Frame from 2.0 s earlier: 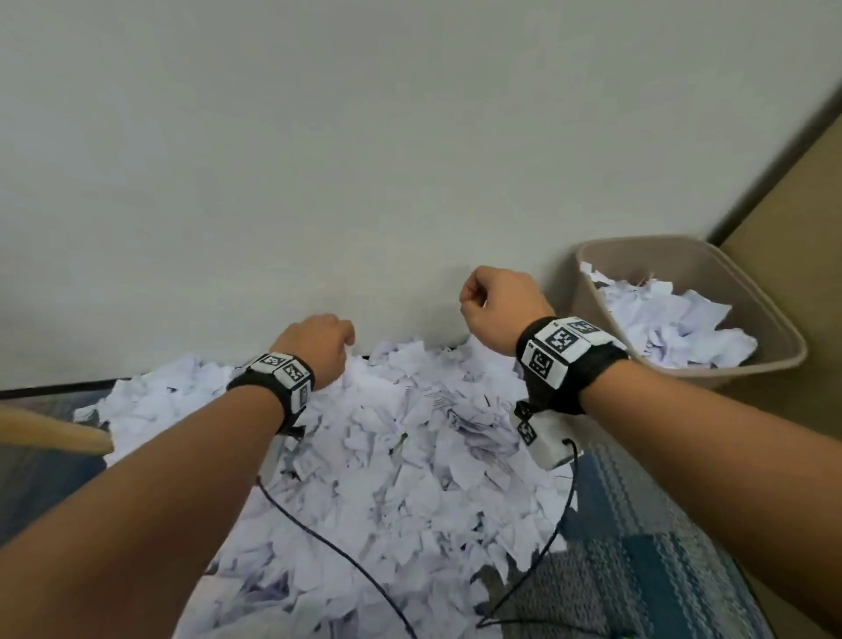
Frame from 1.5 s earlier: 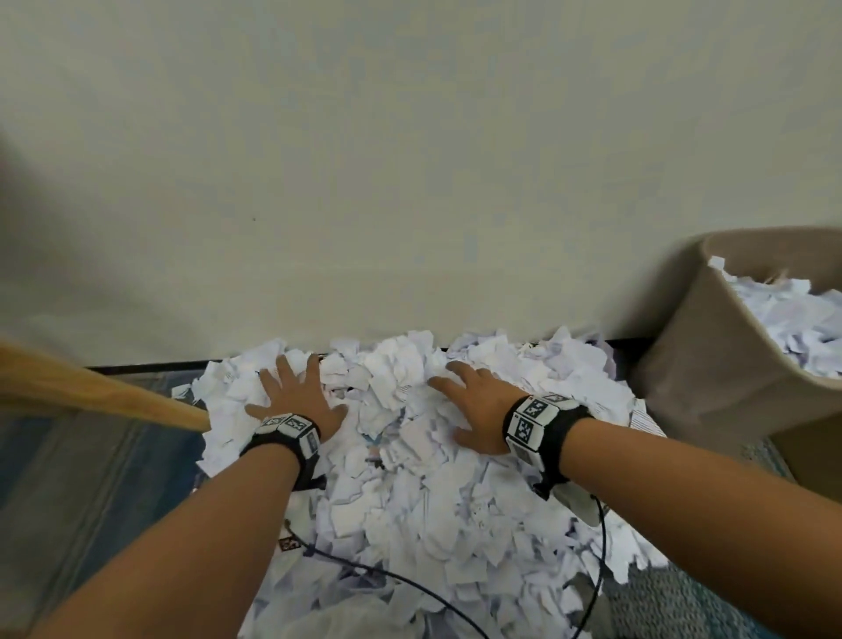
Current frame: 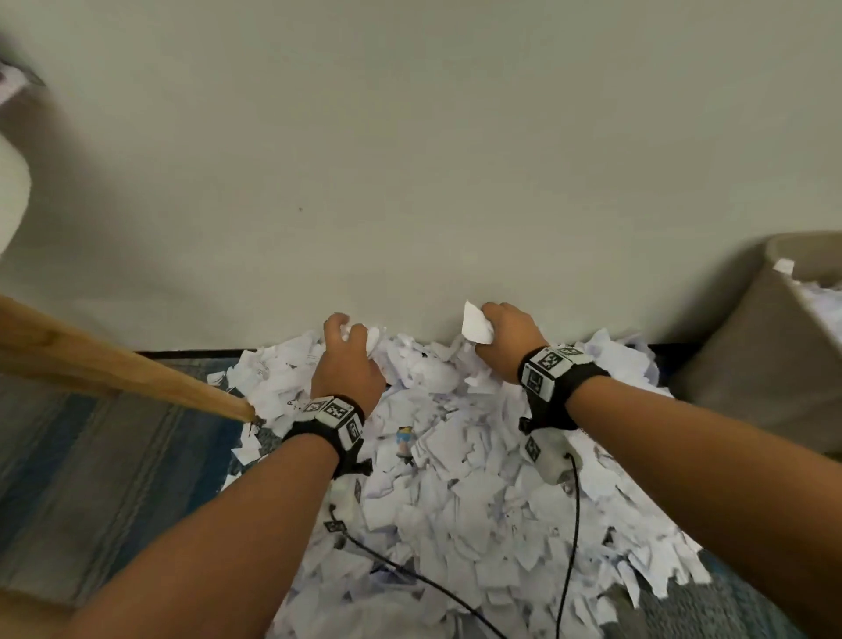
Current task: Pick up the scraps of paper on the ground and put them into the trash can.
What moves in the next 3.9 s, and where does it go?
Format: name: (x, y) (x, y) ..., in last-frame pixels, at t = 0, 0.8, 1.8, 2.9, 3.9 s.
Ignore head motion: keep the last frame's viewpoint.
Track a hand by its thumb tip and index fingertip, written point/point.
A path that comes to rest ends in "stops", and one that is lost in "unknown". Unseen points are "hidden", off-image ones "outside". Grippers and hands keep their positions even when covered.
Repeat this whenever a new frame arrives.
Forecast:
pile of white paper scraps: (454, 487) (454, 487) (454, 487) (454, 487) (469, 473)
handful of white paper scraps: (428, 340) outside outside hidden hidden
left hand: (368, 362)/(365, 342) outside/(824, 127) outside (610, 282)/(622, 287) (486, 468)/(461, 395)
right hand: (480, 342)/(482, 329) outside outside (737, 270)/(730, 277) (555, 472)/(544, 431)

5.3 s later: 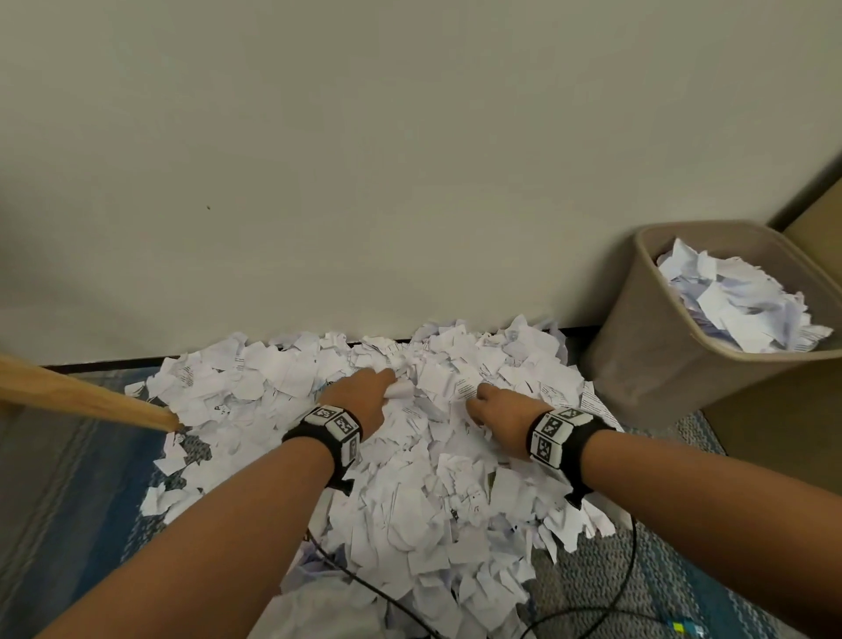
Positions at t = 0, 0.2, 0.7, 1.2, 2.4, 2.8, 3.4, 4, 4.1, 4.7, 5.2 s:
pile of white paper scraps: (408, 461) (408, 458) (416, 454) (423, 455) (469, 435) (469, 435) (469, 435) (469, 435) (469, 435) (372, 465) (379, 458)
handful of white paper scraps: (432, 393) (436, 376) (446, 378) (461, 370) (780, 230) (784, 232) (746, 293) hidden hidden hidden hidden
left hand: (383, 394)/(389, 384) (383, 371)/(390, 362) (383, 362)/(394, 346) (390, 354)/(396, 341) (735, 216)/(727, 198) (743, 242)/(731, 206) (693, 227)/(727, 216) (505, 254)/(518, 254) (444, 279)/(456, 281) (231, 402)/(211, 375) (298, 402)/(276, 388)
right hand: (501, 438)/(481, 417) (509, 413)/(490, 398) (502, 453)/(499, 405) (510, 397)/(515, 370) (806, 256)/(811, 256) (811, 250)/(803, 263) (823, 241)/(826, 222) (634, 212)/(631, 224) (574, 243)/(574, 253) (434, 391)/(438, 338) (371, 410)/(371, 356)

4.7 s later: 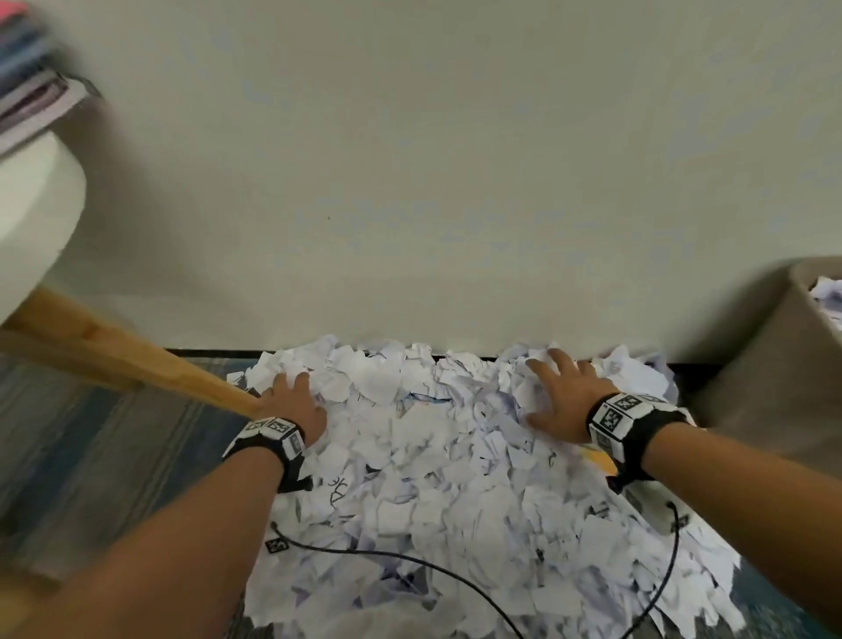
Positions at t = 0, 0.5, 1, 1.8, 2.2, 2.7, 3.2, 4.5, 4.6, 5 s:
pile of white paper scraps: (454, 487) (460, 481) (450, 484) (443, 487) (455, 487) (456, 492) (474, 469) stops
handful of white paper scraps: hidden hidden (373, 386) (320, 400) (313, 408) (315, 404) (374, 352) outside outside outside
left hand: (319, 402)/(303, 374) (379, 409)/(359, 393) (331, 379)/(329, 364) (276, 420)/(279, 407) (325, 441)/(299, 440) (289, 421)/(290, 410) (324, 351)/(327, 339) outside outside outside
right hand: (523, 418)/(528, 361) (453, 429)/(456, 372) (421, 413)/(413, 385) (357, 402)/(361, 372) (343, 408)/(343, 402) (355, 418)/(351, 410) (409, 349)/(404, 333) outside outside outside

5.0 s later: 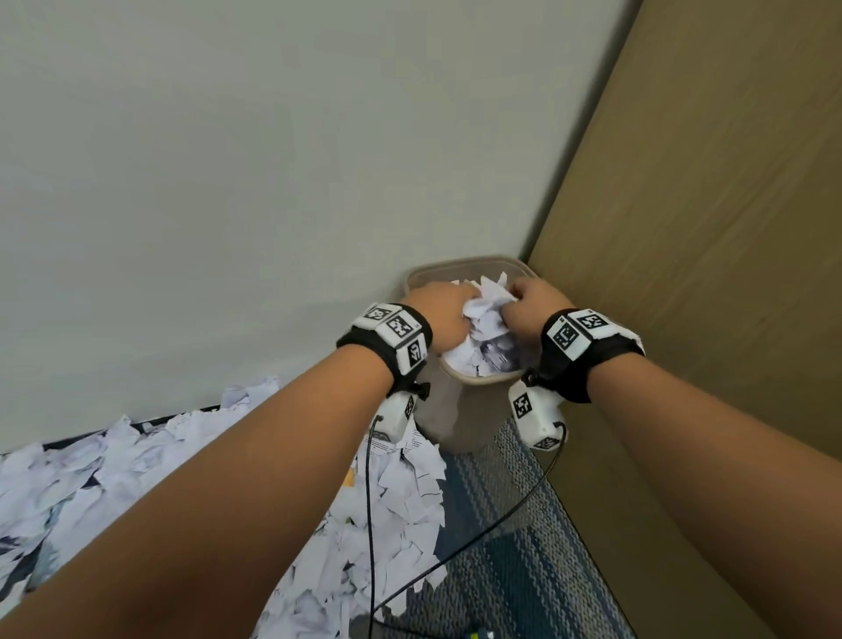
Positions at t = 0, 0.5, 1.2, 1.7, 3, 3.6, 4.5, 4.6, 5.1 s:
pile of white paper scraps: (224, 514) (224, 514) (224, 514) (248, 531) (207, 569) (208, 573) (203, 578) (196, 582) (174, 588)
handful of white paper scraps: hidden hidden hidden hidden (195, 460) (210, 530) (150, 599) (147, 592) (95, 569)
left hand: (473, 315)/(476, 314) (436, 326)/(453, 298) (379, 271)/(396, 274) (208, 458)/(204, 429) (138, 471)/(174, 456) (165, 573)/(189, 522) outside/(155, 574) (99, 613)/(145, 566) (60, 516)/(83, 501)
right hand: (504, 304)/(498, 304) (485, 282)/(507, 269) (430, 280)/(453, 252) (357, 491)/(377, 428) (264, 453)/(255, 459) (299, 559)/(260, 531) outside/(172, 571) (239, 621)/(182, 563) outside/(123, 579)

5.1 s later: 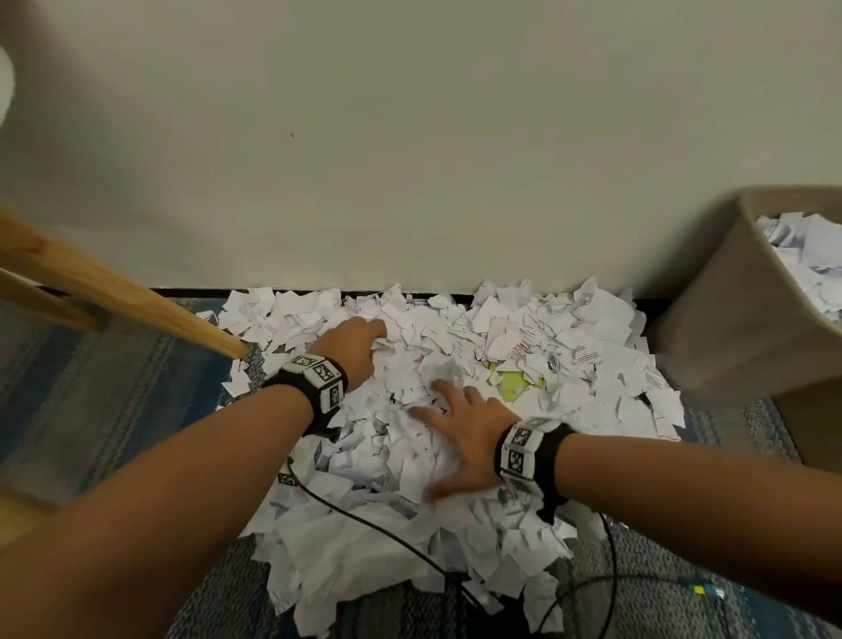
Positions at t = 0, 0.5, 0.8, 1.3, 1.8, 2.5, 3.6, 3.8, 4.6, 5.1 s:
pile of white paper scraps: (441, 428) (440, 437) (502, 405) (502, 405) (502, 405) (502, 405) (502, 405) (502, 405) (447, 415) (467, 417)
handful of white paper scraps: (405, 393) (421, 363) (460, 329) outside outside outside outside hidden hidden hidden
handful of white paper scraps: hidden hidden hidden hidden hidden hidden hidden hidden (454, 330) (443, 305)
left hand: (370, 347)/(382, 341) (377, 337)/(391, 326) (410, 296)/(422, 287) (741, 91)/(761, 79) outside outside (578, 226)/(580, 228) (435, 296)/(434, 291) (432, 340)/(386, 302) (415, 325)/(417, 301)
right hand: (424, 493)/(413, 407) (472, 401)/(457, 400) (503, 341)/(495, 334) outside outside outside (659, 227)/(654, 225) (579, 327)/(576, 307) (484, 351)/(510, 311) (476, 328)/(468, 310)

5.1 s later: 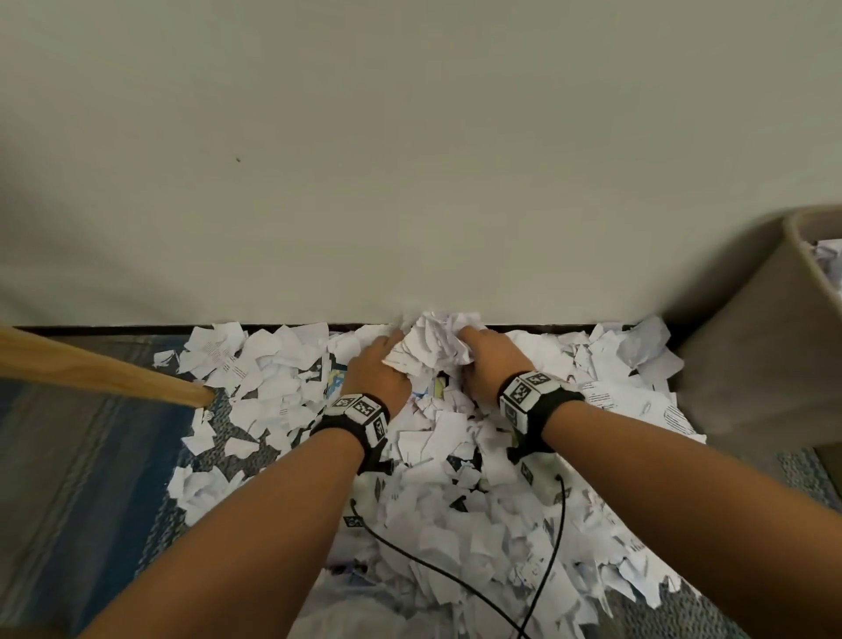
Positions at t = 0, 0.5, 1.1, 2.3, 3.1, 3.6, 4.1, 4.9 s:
pile of white paper scraps: (441, 481) (441, 481) (441, 481) (441, 481) (441, 481) (467, 458) (433, 473) (425, 471)
handful of white paper scraps: (432, 343) (448, 328) (675, 197) outside outside outside hidden hidden
left hand: (399, 366)/(402, 338) (365, 331)/(391, 293) (585, 205)/(602, 158) outside (754, 210)/(751, 212) (412, 371)/(415, 345) (333, 384)/(306, 357) (297, 364)/(255, 328)
right hand: (469, 368)/(459, 346) (509, 329)/(495, 316) (747, 193)/(736, 172) outside outside (614, 457)/(608, 384) (516, 425)/(528, 361) (446, 451)/(453, 362)

